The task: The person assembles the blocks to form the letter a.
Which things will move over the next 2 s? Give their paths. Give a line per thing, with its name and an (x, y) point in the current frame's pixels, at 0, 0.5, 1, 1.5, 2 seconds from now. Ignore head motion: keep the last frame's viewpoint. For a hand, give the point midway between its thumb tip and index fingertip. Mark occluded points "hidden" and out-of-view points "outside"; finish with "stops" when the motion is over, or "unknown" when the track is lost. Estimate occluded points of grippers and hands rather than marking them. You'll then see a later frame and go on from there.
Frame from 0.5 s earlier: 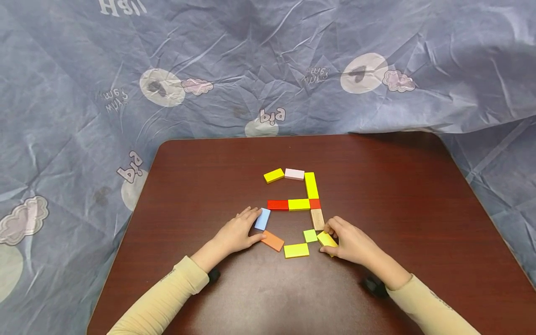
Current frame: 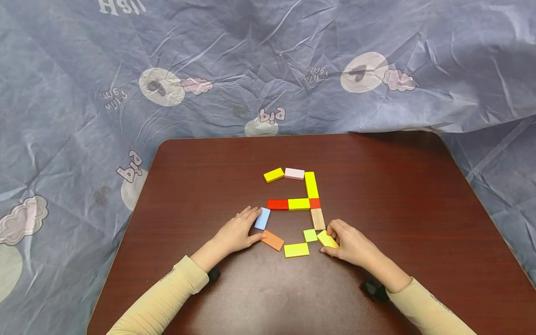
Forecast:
right hand: (332, 245) (304, 251) (299, 251) (300, 250) (313, 231)

